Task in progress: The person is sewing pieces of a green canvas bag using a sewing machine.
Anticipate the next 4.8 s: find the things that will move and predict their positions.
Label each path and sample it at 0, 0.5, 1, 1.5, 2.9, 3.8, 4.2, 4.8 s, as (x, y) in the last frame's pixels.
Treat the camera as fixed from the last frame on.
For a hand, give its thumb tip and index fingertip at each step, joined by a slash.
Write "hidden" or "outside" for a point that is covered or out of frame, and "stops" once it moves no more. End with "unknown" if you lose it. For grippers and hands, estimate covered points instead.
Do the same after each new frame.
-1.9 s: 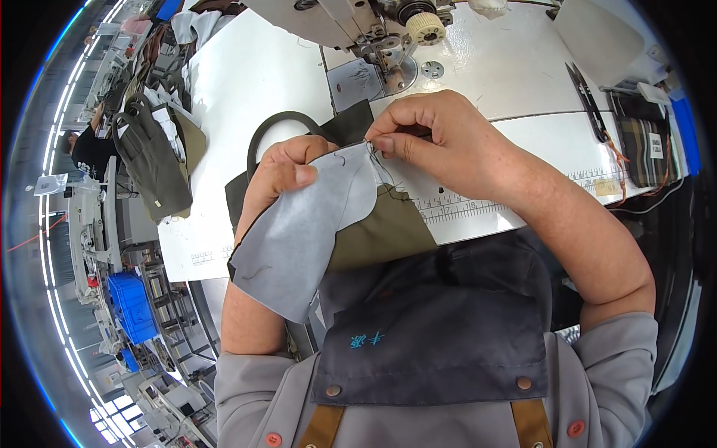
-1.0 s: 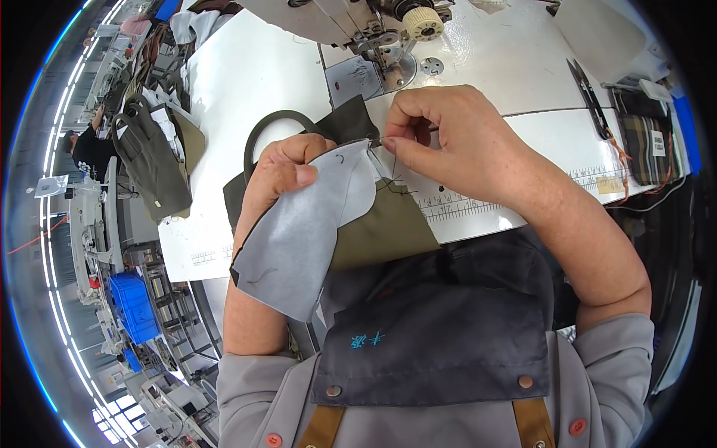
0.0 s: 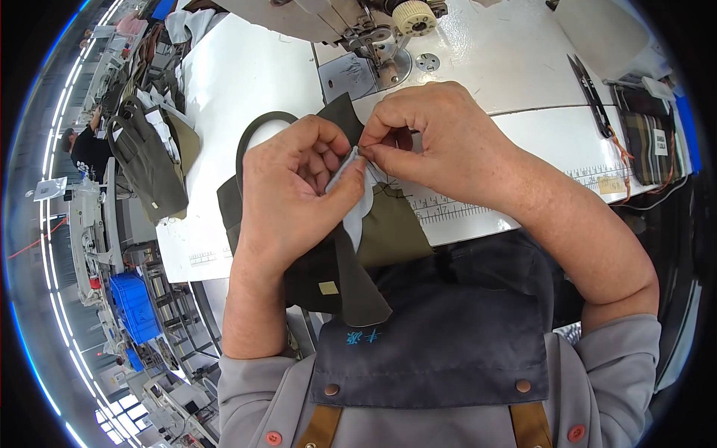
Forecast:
left hand: (353, 163)/(342, 155) (337, 163)/(345, 151) (334, 163)/(330, 129) (363, 167)/(346, 151) (359, 159)/(353, 147) (378, 149)/(365, 141) (378, 156)/(367, 146) (382, 164)/(364, 148)
right hand: (377, 154)/(378, 148) (378, 157)/(382, 152) (377, 151)/(378, 145) (382, 153)/(380, 146) (383, 152)/(380, 143) (390, 145)/(394, 146) (391, 146)/(403, 147) (401, 142)/(405, 141)

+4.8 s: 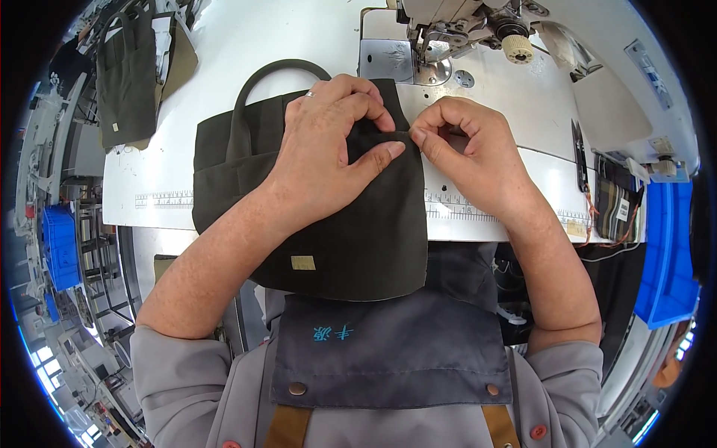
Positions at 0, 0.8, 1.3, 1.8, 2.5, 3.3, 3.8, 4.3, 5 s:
dark green canvas bag with handles: (310, 193) (296, 182) (299, 175) (296, 176) (317, 149) (325, 115) (325, 111) stops
left hand: (389, 150)/(377, 130) (377, 153)/(366, 149) (376, 155)/(369, 147) (372, 195)/(387, 157) (405, 149)/(402, 104) (407, 103)/(408, 65) (404, 98)/(406, 61) stops
right hand: (417, 136)/(418, 137) (419, 158)/(407, 143) (421, 170)/(417, 156) (421, 168)/(418, 156) (441, 137)/(429, 109) (435, 124)/(433, 80) (429, 123)/(430, 78) (436, 103)/(440, 79) (503, 30)/(472, 37)

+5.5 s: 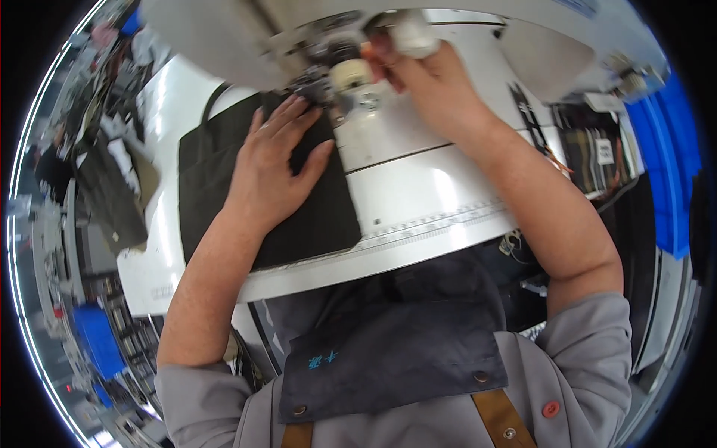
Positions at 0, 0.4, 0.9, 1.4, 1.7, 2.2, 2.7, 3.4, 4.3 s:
dark green canvas bag with handles: (269, 181) (262, 189) (255, 187) (254, 185) (251, 187) (256, 177) stops
left hand: (320, 145)/(315, 110) (308, 143)/(305, 108) (295, 140)/(292, 110) (297, 146)/(279, 109) (295, 150)/(277, 109) (310, 243)/(326, 188) (277, 190)/(272, 191) (319, 204)/(306, 170) (344, 208)/(326, 136)
right hand: (370, 50)/(350, 61) (336, 68)/(324, 79) (316, 100)/(328, 107) (323, 149)/(337, 145) (332, 140)/(342, 134) (360, 142)/(349, 135) (358, 144)/(344, 133) (358, 160)/(349, 146) (368, 156)/(364, 145)

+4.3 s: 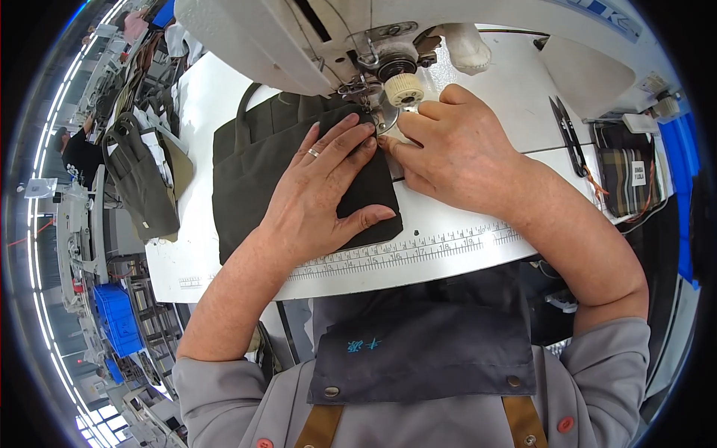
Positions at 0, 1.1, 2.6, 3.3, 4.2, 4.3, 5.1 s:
dark green canvas bag with handles: (303, 174) (302, 175) (297, 175) (294, 169) (291, 152) stops
left hand: (386, 214)/(371, 141) (363, 235)/(385, 198) (354, 222)/(377, 159) (368, 228)/(383, 155) (355, 178)/(375, 139) (362, 184)/(381, 145) (372, 205)/(375, 195)
right hand: (413, 163)/(409, 153) (409, 160)/(415, 153) (406, 158)/(410, 149) (414, 153)/(393, 143) (407, 173)/(399, 163) (408, 178)/(402, 168) (414, 200)/(423, 193)

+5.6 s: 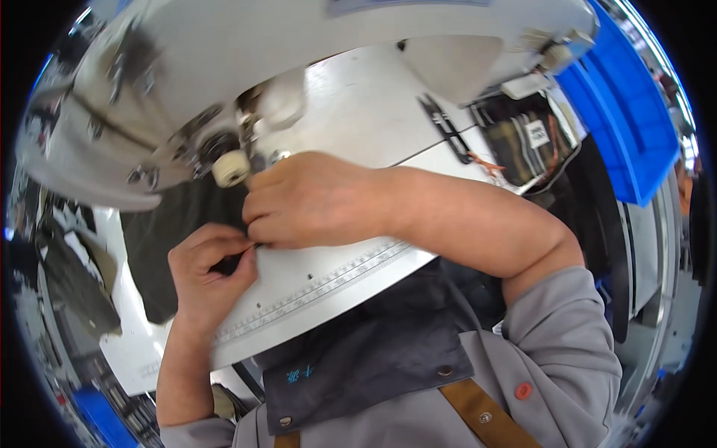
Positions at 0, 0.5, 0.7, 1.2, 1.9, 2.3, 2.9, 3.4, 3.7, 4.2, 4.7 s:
dark green canvas bag with handles: (185, 235) (183, 224) (184, 229) (184, 224) (169, 197) (163, 195) (173, 227) (198, 266) (207, 275) (219, 284) (230, 281)
left hand: (249, 251)/(248, 243) (243, 251)/(243, 244) (243, 255)/(249, 247) (245, 276)/(276, 241) (228, 212)/(256, 190) (213, 195)/(245, 168) (236, 219)/(248, 179) (252, 226)/(253, 186) (259, 219)/(252, 176) (261, 230)/(249, 183) (268, 223)/(249, 178)
right hand: (279, 241)/(276, 230) (270, 236)/(278, 230) (274, 239)/(282, 232) (299, 238)/(299, 229) (287, 201)/(267, 181) (285, 202)/(263, 174) stops

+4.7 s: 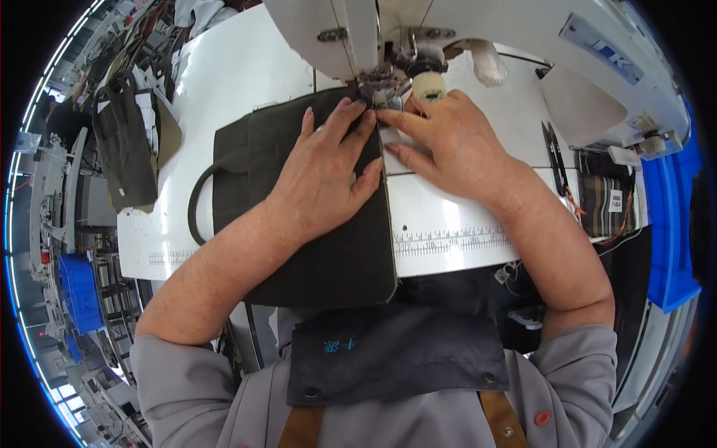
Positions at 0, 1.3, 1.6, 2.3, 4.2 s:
dark green canvas bag with handles: (305, 202) (309, 209) (309, 206) (304, 207) (292, 104)
left hand: (369, 164)/(368, 116) (368, 282)/(377, 273) (368, 289)/(382, 273) (361, 291)/(379, 281) (281, 153)/(326, 114)
right hand: (395, 147)/(388, 119) (371, 285)/(375, 296) (375, 286)/(382, 302) (400, 279)/(392, 266) (391, 152)/(381, 140)

